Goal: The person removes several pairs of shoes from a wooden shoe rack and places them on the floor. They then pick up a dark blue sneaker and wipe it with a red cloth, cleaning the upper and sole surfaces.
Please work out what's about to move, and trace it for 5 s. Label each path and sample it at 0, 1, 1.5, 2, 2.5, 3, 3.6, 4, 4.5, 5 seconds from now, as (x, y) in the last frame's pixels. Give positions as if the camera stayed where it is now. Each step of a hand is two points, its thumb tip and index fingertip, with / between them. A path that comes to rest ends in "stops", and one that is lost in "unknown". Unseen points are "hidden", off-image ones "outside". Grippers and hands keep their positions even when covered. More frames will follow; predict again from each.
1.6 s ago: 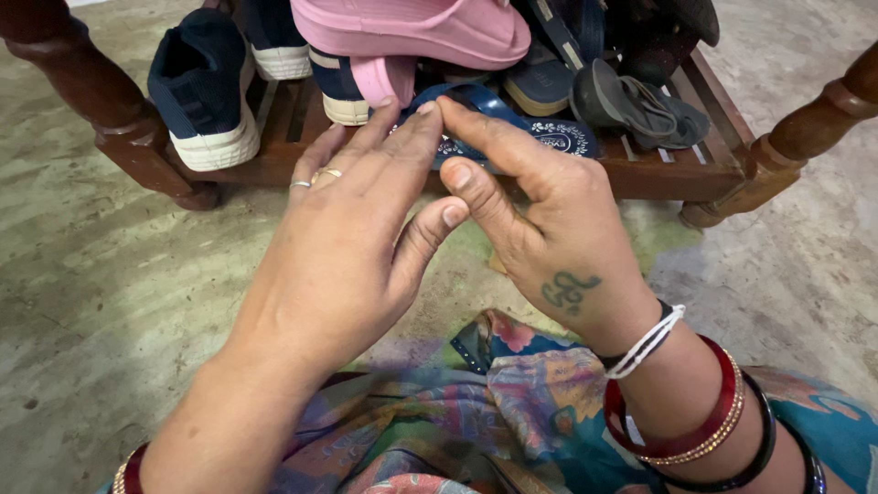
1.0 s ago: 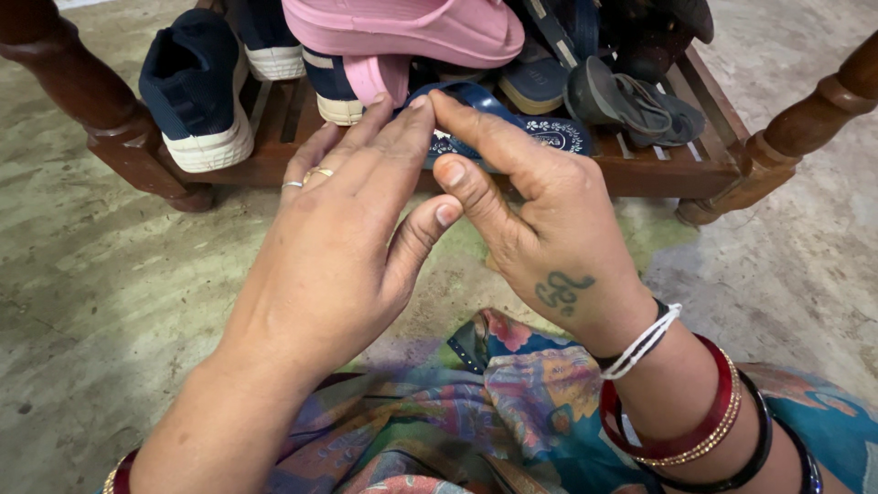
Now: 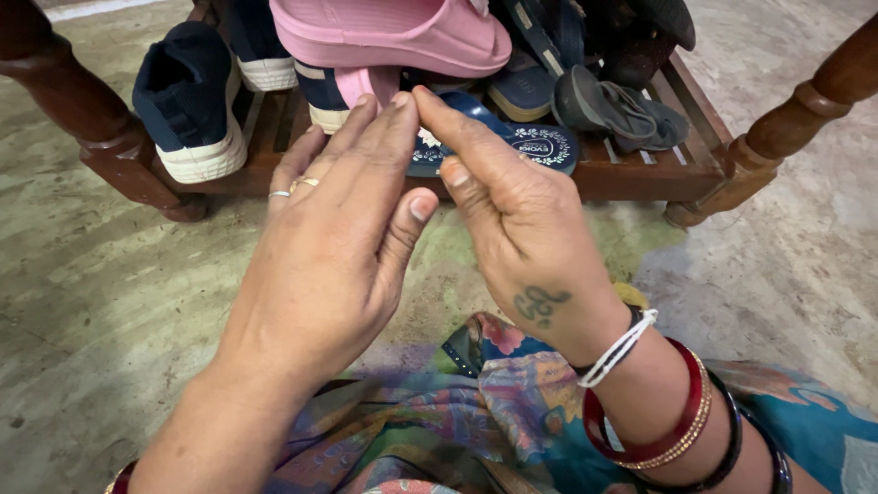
pink slide with bow: (391, 34) (391, 34) (391, 34) (391, 34) (391, 34) (391, 34) (399, 1) outside (417, 11) (373, 47)
pink slide: (365, 85) (365, 85) (365, 85) (365, 85) (365, 85) (365, 85) (370, 69) (416, 46) (419, 65) (365, 125)
blue floral flip-flop: (491, 137) (491, 137) (491, 137) (491, 137) (491, 137) (491, 137) (494, 125) (468, 110) (439, 133) (421, 185)
left hand: (429, 201)/(407, 105) (426, 198)/(380, 101) (425, 218)/(392, 142) (431, 210)/(393, 127) (421, 186)/(364, 116) (426, 140)/(331, 50) (402, 108)/(361, 92) (423, 55)/(352, 61) (412, 44)/(387, 83) (331, 99)/(349, 114)
right hand: (439, 165)/(419, 88) (438, 195)/(441, 111) (423, 191)/(420, 128) (419, 184)/(420, 122) (431, 138)/(487, 64) (434, 131)/(460, 88) (446, 205)/(451, 84) (450, 191)/(475, 88) (452, 199)/(457, 116) (462, 236)/(418, 151)

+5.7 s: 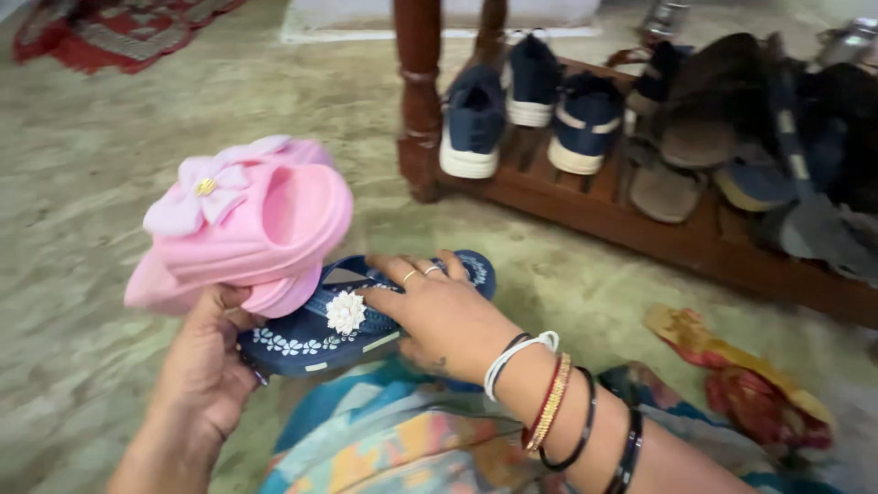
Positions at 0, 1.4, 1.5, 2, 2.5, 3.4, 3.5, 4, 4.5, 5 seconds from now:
pink slide with bow: (247, 213) (166, 381) stops
blue floral flip-flop: (357, 316) (307, 360) stops
brown sandal: (713, 103) (713, 103) (713, 103) (713, 103) (713, 103) (713, 103) (713, 103) (671, 134) (678, 139) (681, 161)
brown sandal: (665, 185) (665, 185) (665, 185) (665, 185) (665, 185) (665, 185) (665, 185) (635, 200) (639, 204) (613, 237)
left hand: (240, 283)/(256, 285) (612, 163)/(603, 149) (635, 156)/(623, 136) (596, 184)/(584, 158) (600, 200)/(593, 168) (623, 184)/(599, 192) (604, 178)/(619, 202) (619, 214)/(607, 199) (646, 230)/(636, 208) (605, 228)/(603, 199)
right hand: (411, 343)/(364, 298) (567, 231)/(580, 203) (586, 229)/(597, 206) (595, 203)/(611, 156) (609, 233)/(597, 184) (635, 212)/(608, 180) (631, 222)/(620, 189) (635, 206)/(685, 154) (643, 189)/(665, 153) (651, 208)/(653, 208)

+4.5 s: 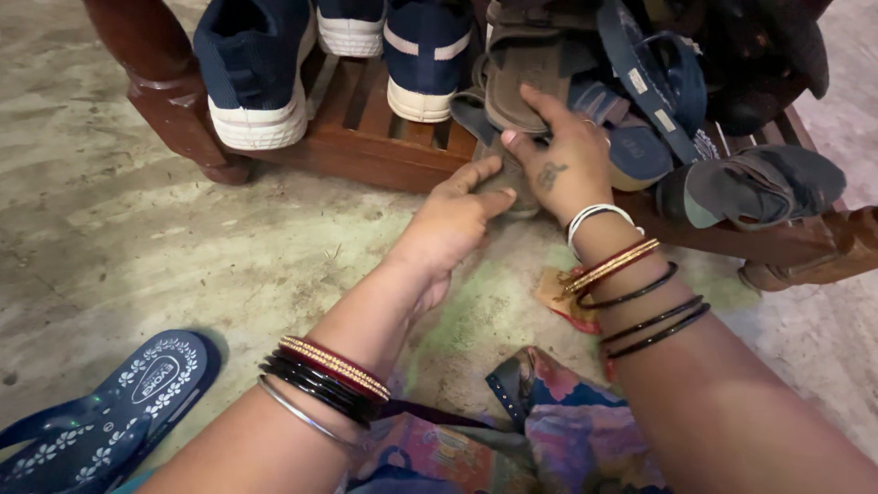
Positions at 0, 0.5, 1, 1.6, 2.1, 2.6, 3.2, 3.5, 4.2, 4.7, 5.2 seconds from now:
blue floral flip-flop: (656, 82) (656, 82) (656, 82) (656, 82) (656, 82) (656, 82) (656, 82) (656, 82) (656, 82) (656, 82) (626, 289)
brown sandal: (535, 69) (538, 106) (586, 98) (310, 307) outside outside outside stops
brown sandal: (501, 162) (477, 208) (509, 92) (222, 409) outside outside outside stops
grey flip-flops: (752, 188) (752, 188) (752, 188) (752, 188) (752, 188) (752, 188) (752, 188) (752, 188) (752, 188) (762, 199) (632, 148)
left hand: (510, 199)/(500, 165) (464, 198)/(458, 158) (490, 154)/(497, 109) (178, 341)/(202, 270) outside outside outside (394, 276)/(354, 190) (643, 195)/(638, 141) (615, 219)/(601, 152) (572, 215)/(576, 156)
right hand: (506, 138)/(527, 86) (513, 170)/(517, 167) (572, 177)/(549, 178) (319, 369)/(351, 364) outside outside (67, 435)/(81, 307) (383, 311)/(380, 211) (640, 173)/(665, 137) (635, 248)/(676, 174) (610, 225)/(626, 155)

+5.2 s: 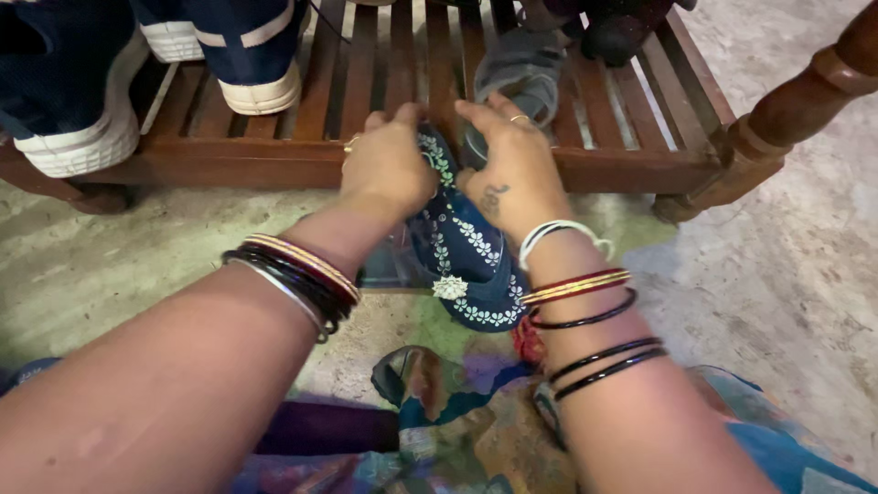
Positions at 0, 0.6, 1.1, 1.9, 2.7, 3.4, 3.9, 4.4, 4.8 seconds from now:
blue floral flip-flop: (464, 240) (379, 201) outside outside outside stops
grey flip-flops: (516, 89) (455, 86) (7, 227) outside hidden hidden hidden hidden hidden
navy sneaker with white sole: (69, 82) (69, 82) (69, 82) (69, 82) (69, 82) (69, 82) (69, 82) (27, 62) (45, 70)
navy sneaker with pale stripes: (251, 52) (251, 52) (251, 52) (251, 52) (251, 52) (251, 52) (251, 52) (219, 19) (209, 28)
left hand: (426, 173)/(421, 109) (325, 106)/(317, 100) outside outside outside (143, 126)/(117, 79) (74, 111)/(13, 45) (82, 137)/outside (125, 154)/outside
right hand: (461, 176)/(458, 98) (404, 147)/(432, 86) (55, 449)/outside outside outside (192, 162)/(201, 72) (182, 145)/(165, 14) (195, 106)/(163, 5) (173, 106)/(91, 2)

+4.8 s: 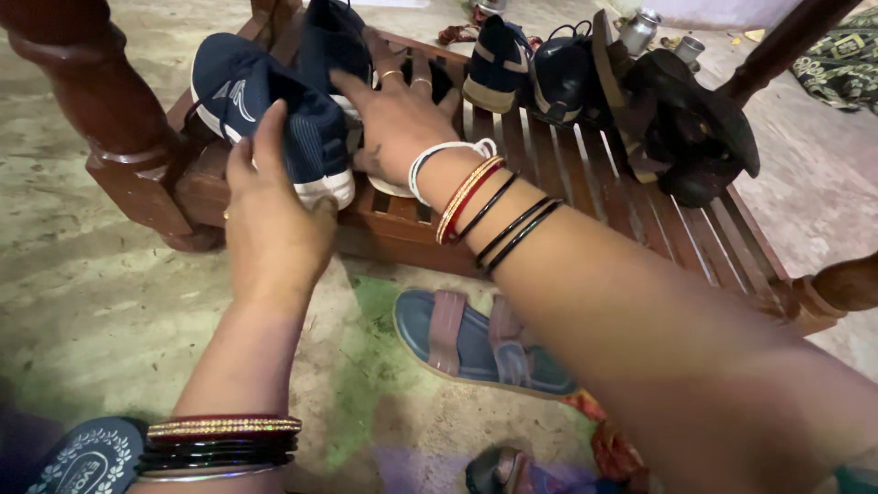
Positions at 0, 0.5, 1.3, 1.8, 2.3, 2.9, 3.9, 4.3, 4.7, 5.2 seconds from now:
navy sneaker with white sole: (272, 117) (281, 125) (290, 144) (164, 315) hidden hidden hidden hidden hidden hidden
navy sneaker with pale stripes: (412, 110) (423, 123) (422, 185) (323, 398) outside outside stops
navy sneaker with white sole: (333, 48) (333, 48) (333, 48) (333, 48) (333, 48) (333, 48) (333, 48) (333, 48) (358, 51) (349, 42)
left hand: (326, 202)/(275, 103) (356, 185)/(282, 138) (352, 214)/(281, 177) (226, 370)/(111, 343) unknown
right hand: (365, 166)/(331, 74) (391, 153)/(437, 63) (381, 299)/(383, 214) outside/(327, 363) outside outside (436, 186)/(455, 94) (402, 176)/(418, 108) (406, 128)/(440, 34) (402, 124)/(400, 56)

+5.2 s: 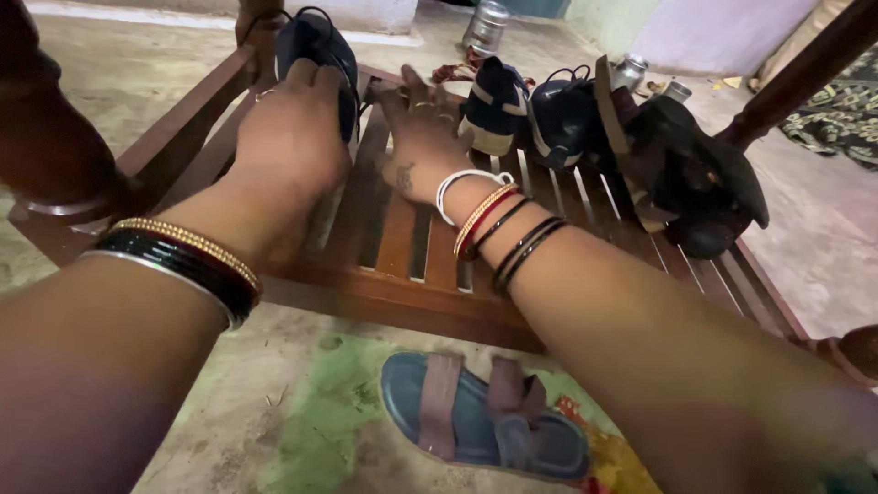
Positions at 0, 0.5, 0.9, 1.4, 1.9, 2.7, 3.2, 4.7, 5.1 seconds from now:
navy sneaker with white sole: (317, 71) (326, 67) (441, 158) (441, 154) (388, 216) outside outside hidden hidden
left hand: (329, 132)/(328, 89) (340, 136)/(335, 103) (440, 194)/(428, 155) (451, 236)/(449, 155) (426, 288)/(321, 187) unknown
right hand: (376, 160)/(375, 87) (411, 177)/(439, 166) (499, 191)/(521, 148) (483, 205)/(525, 186) (405, 229)/(424, 207) unknown

